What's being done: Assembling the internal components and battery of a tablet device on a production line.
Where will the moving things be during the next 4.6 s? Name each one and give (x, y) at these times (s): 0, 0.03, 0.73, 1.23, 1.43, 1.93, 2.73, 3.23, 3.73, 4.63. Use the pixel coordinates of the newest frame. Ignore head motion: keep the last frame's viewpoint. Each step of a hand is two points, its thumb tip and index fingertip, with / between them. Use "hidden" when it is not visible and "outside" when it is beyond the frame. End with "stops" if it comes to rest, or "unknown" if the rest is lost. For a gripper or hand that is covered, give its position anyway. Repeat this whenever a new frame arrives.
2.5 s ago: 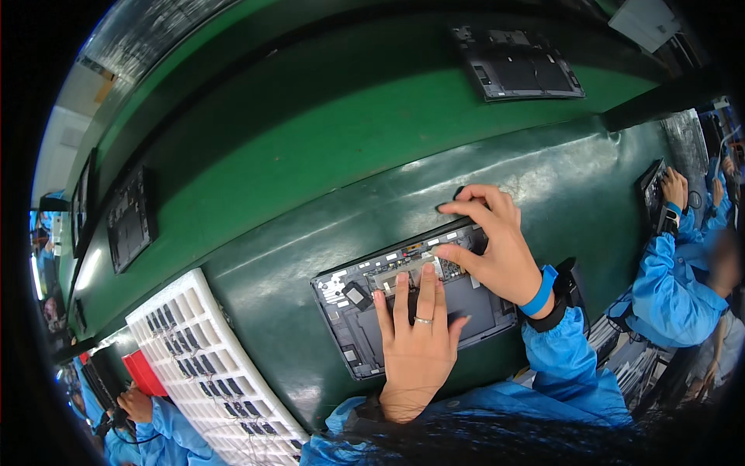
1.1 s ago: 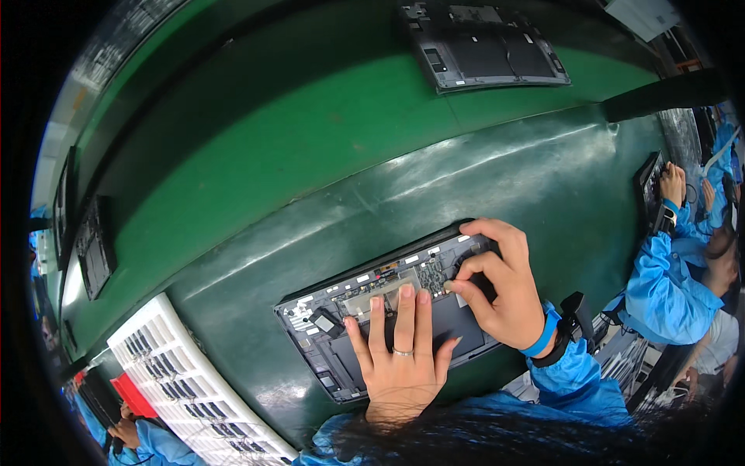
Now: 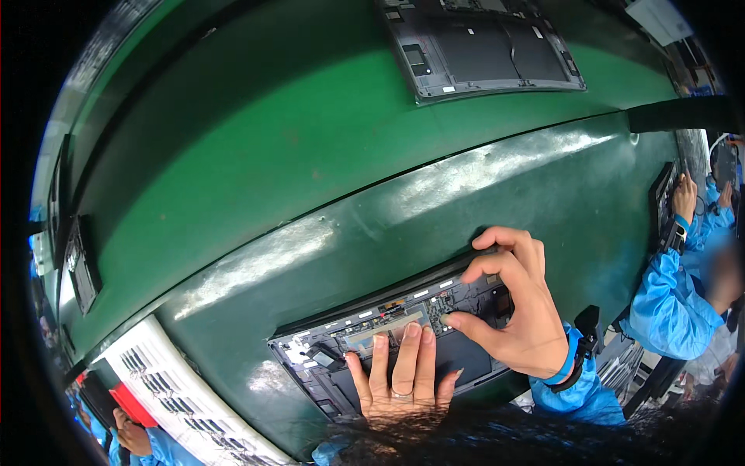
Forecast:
dark gray tablet chassis: (390, 344) (390, 344) (390, 344) (390, 344) (402, 352) (233, 167) (78, 210) stops
dark gray tablet chassis: (483, 47) (483, 47) (483, 47) (442, 42) (425, 32) (567, 114) (418, 312) (418, 318) (411, 358) (411, 358)
small black wired speaker: hidden hidden hidden hidden hidden hidden (219, 420) (224, 389) (240, 383) hidden
small black wired speaker: hidden hidden hidden hidden hidden hidden (221, 418) (230, 404) (243, 384) (222, 425)
shielded circuit board: hidden hidden outside (431, 10) outside (574, 61) (419, 290) (416, 305) (405, 356) (405, 356)
left hand: (456, 370)/(427, 335) (457, 370)/(427, 335) (480, 359)/(432, 315) (481, 383)/(452, 329) (458, 368)/(447, 331) (324, 186)/(288, 126) (223, 414)/(216, 412) (219, 367)/(224, 368) (250, 369)/(229, 361) (215, 413)/(208, 389)
right hand: (459, 321)/(467, 281) (459, 319)/(468, 280) (479, 293)/(493, 267) (499, 60)/(539, 62) (473, 49)/(500, 51) (631, 177)/(625, 146) (515, 303)/(521, 259) (512, 308)/(524, 276) (531, 316)/(546, 267) (517, 350)/(514, 313)

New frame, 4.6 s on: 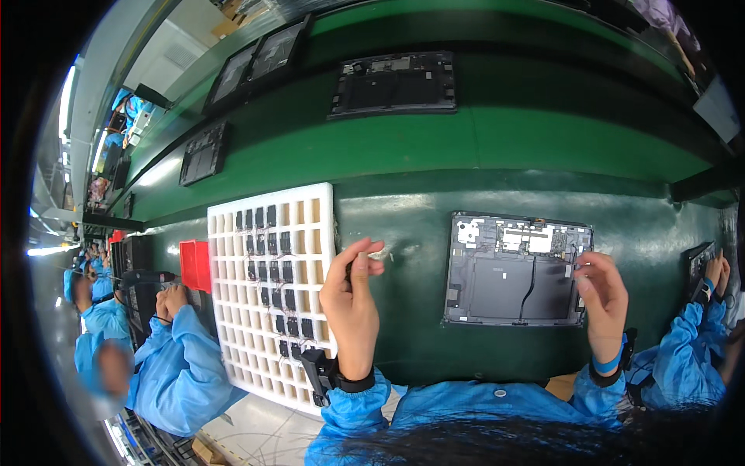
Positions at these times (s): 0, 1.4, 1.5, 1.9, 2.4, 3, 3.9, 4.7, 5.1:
small black wired speaker: (352, 271) (482, 272) (488, 269) (453, 260) (443, 265) (445, 265) (463, 263) (473, 265) (472, 265)
left hand: (361, 254)/(365, 239) (511, 271)/(508, 261) (515, 267)/(512, 257) (479, 252)/(474, 249) (469, 256)/(463, 252) (473, 253)/(470, 250) (480, 248)/(476, 246) (487, 250)/(484, 250) (488, 249)/(482, 253)
right hand: (580, 283)/(581, 257) (518, 263)/(513, 264) (522, 259)/(518, 259) (554, 243)/(558, 236) (538, 234)/(539, 226) (537, 241)/(543, 228) (529, 247)/(529, 235) stops

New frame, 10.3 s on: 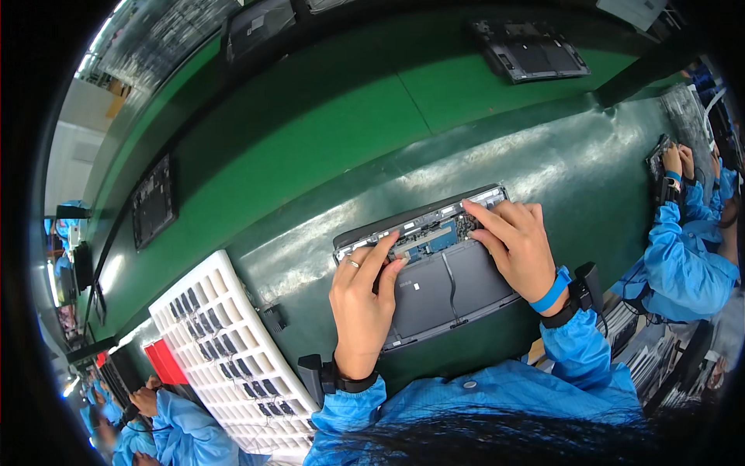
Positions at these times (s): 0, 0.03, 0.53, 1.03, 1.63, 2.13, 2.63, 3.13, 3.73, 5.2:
left hand: (395, 262)/(391, 234) (395, 262)/(391, 234) (404, 264)/(401, 235) (461, 293)/(448, 245) (470, 299)/(454, 255) (477, 304)/(455, 262) (478, 308)/(455, 268) (481, 320)/(457, 286) (483, 322)/(457, 289) (477, 313)/(458, 279)
right hand: (478, 234)/(466, 202) (478, 235)/(466, 202) (480, 239)/(471, 209) (480, 232)/(462, 198) (463, 233)/(462, 202) (458, 231)/(460, 203) (481, 227)/(493, 209) (488, 269)/(501, 250) (494, 265)/(497, 236) (496, 268)/(502, 244)

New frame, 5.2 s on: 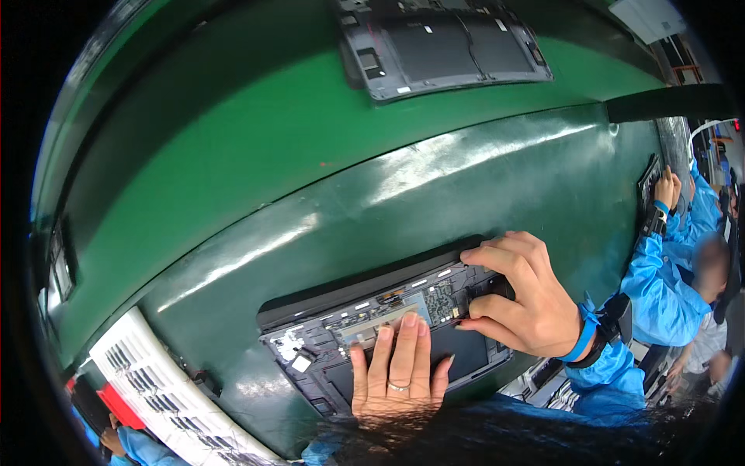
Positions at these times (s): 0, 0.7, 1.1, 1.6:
left hand: (443, 362)/(420, 327) (446, 368)/(402, 335) (449, 369)/(405, 335) (403, 358)/(406, 354)
right hand: (472, 327)/(484, 303) (451, 316)/(445, 253) (456, 308)/(456, 261) (466, 316)/(470, 285)

